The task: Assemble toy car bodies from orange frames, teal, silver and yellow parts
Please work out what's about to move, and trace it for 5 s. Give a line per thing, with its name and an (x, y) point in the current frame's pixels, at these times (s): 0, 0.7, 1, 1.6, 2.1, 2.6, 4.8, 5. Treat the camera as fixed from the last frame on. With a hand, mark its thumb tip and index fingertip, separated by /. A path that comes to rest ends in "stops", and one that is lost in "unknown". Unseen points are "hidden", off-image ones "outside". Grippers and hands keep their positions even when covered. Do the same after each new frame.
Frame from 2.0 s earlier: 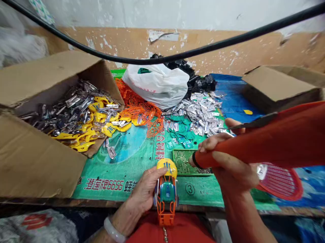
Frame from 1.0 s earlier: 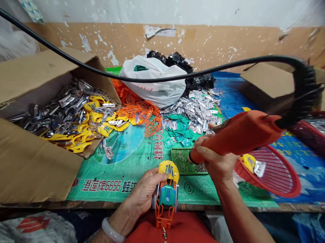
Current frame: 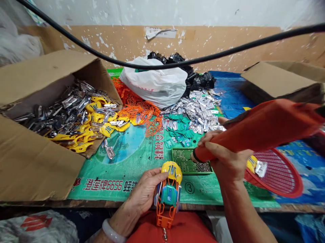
orange electric screwdriver: (259, 130) (235, 145) (239, 145) (239, 143) (244, 142) (247, 143) (221, 79) (221, 79)
assembled toy car body with yellow hood: (169, 193) (170, 193) (171, 194) (173, 193) (173, 195) (170, 193) hidden outside
left hand: (172, 174)/(173, 173) (174, 181)/(177, 172) (175, 181)/(178, 172) (176, 180)/(179, 171) (176, 183)/(180, 174) (173, 179)/(176, 172) unknown
right hand: (205, 141)/(213, 136) (196, 162)/(206, 124) (190, 159)/(200, 130) (187, 162)/(190, 154) (184, 163)/(190, 142) (183, 162)/(189, 140) outside (111, 156)/(111, 159)

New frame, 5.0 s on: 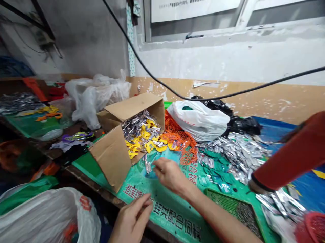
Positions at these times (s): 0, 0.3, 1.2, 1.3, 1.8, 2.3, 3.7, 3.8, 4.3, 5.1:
orange car frame: hidden hidden (185, 153) (182, 156) (176, 179) (175, 186) (176, 175) (176, 175) (183, 182) (181, 180)
teal car roof piece: hidden hidden hidden hidden hidden hidden (185, 183) (185, 184) (195, 191) (193, 187)
left hand: (151, 207)/(153, 197) (188, 168)/(188, 164) (183, 161)/(185, 164) (181, 159)/(182, 162) (168, 168)/(167, 167) (166, 172)/(167, 171) (185, 179)/(184, 172) (184, 177)/(183, 173) (184, 178)/(183, 176) (185, 180)/(187, 180)
right hand: (155, 170)/(154, 172) (201, 155)/(200, 156) (203, 158)/(205, 157) (199, 156)/(201, 155) (193, 154)/(196, 152) (194, 158)/(197, 156) (185, 186)/(180, 172) (184, 188)/(179, 175) (190, 189)/(198, 180) (194, 193)/(193, 176)

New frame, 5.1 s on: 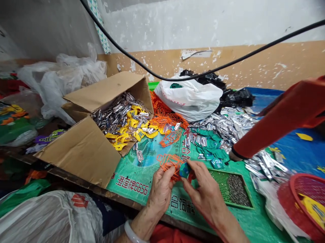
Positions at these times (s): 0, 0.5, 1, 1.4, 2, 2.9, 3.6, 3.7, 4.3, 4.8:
left hand: (175, 166)/(177, 165) (175, 167)/(179, 168) (176, 167)/(179, 166) (175, 166)/(180, 163) (175, 167)/(179, 162) (175, 167)/(178, 166) (177, 168)/(180, 165) (177, 168)/(179, 165) (177, 170)/(178, 166) (184, 174)/(181, 168)
right hand: (186, 176)/(183, 161) (183, 178)/(182, 163) (181, 178)/(179, 165) (181, 177)/(179, 165) (181, 178)/(180, 168) (182, 178)/(182, 169) (182, 179)/(184, 170) (183, 179)/(183, 171) (181, 179)/(183, 171) (183, 179)/(183, 176)

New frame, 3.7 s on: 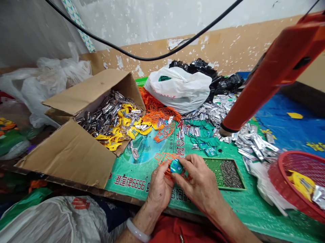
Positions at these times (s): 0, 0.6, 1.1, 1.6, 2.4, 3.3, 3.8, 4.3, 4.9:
orange car frame: (167, 164) (168, 163) (168, 163) (170, 165) (175, 168) (174, 167) (173, 166) (171, 165) (180, 183)
teal car roof piece: (176, 166) (176, 166) (176, 167) (179, 168) (186, 172) (183, 170) (182, 170) (179, 171) (180, 179)
left hand: (170, 161)/(172, 158) (170, 163)/(171, 159) (176, 166)/(174, 161) (174, 163)/(175, 160) (176, 163)/(181, 163) (177, 164)/(180, 162) (175, 166)/(177, 162) (183, 173)/(182, 164) (183, 179)/(182, 171)
right hand: (176, 171)/(176, 163) (175, 171)/(176, 164) (177, 171)/(177, 167) (179, 173)/(180, 166) (184, 175)/(184, 165) (179, 175)/(182, 164) (176, 173)/(179, 164) (177, 175)/(179, 168) (190, 175)/(190, 163)

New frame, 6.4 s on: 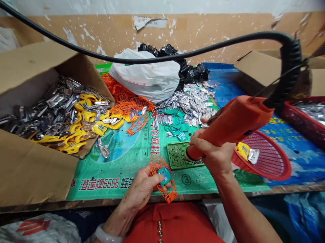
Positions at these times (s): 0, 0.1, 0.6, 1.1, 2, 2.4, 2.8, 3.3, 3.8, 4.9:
orange electric screwdriver: (231, 125) (233, 126) (231, 127) (240, 119) (207, 131) (209, 130) (207, 135) (213, 138) (250, 126) (240, 130)
right hand: (191, 137)/(197, 136) (191, 137)/(199, 134) (191, 140)/(199, 135) (199, 134)/(206, 127) (171, 151)/(178, 126) (171, 153)/(178, 130) (166, 157)/(172, 135) (166, 162)/(172, 131) (200, 142)/(209, 127) (193, 145)/(203, 140)

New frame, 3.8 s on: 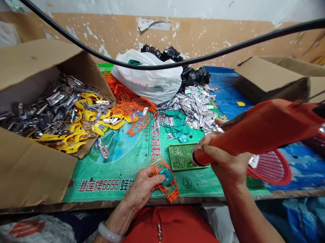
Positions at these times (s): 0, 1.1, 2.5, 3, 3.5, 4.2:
orange electric screwdriver: (256, 132) (245, 136) (257, 138) (248, 138) (245, 139) (247, 142)
orange car frame: (166, 180) (165, 179) (162, 175) stops
teal car roof piece: (167, 177) (166, 176) (163, 170) stops
left hand: (169, 177)/(168, 176) (168, 176)/(168, 174) (165, 169)/(167, 164) (163, 168)/(166, 163) (163, 168)/(166, 163) (162, 169)/(165, 166)
right hand: (203, 145)/(212, 130) (196, 148)/(206, 144) (204, 152)/(217, 120) (193, 153)/(205, 123) (192, 156)/(203, 124) (191, 158)/(200, 127)

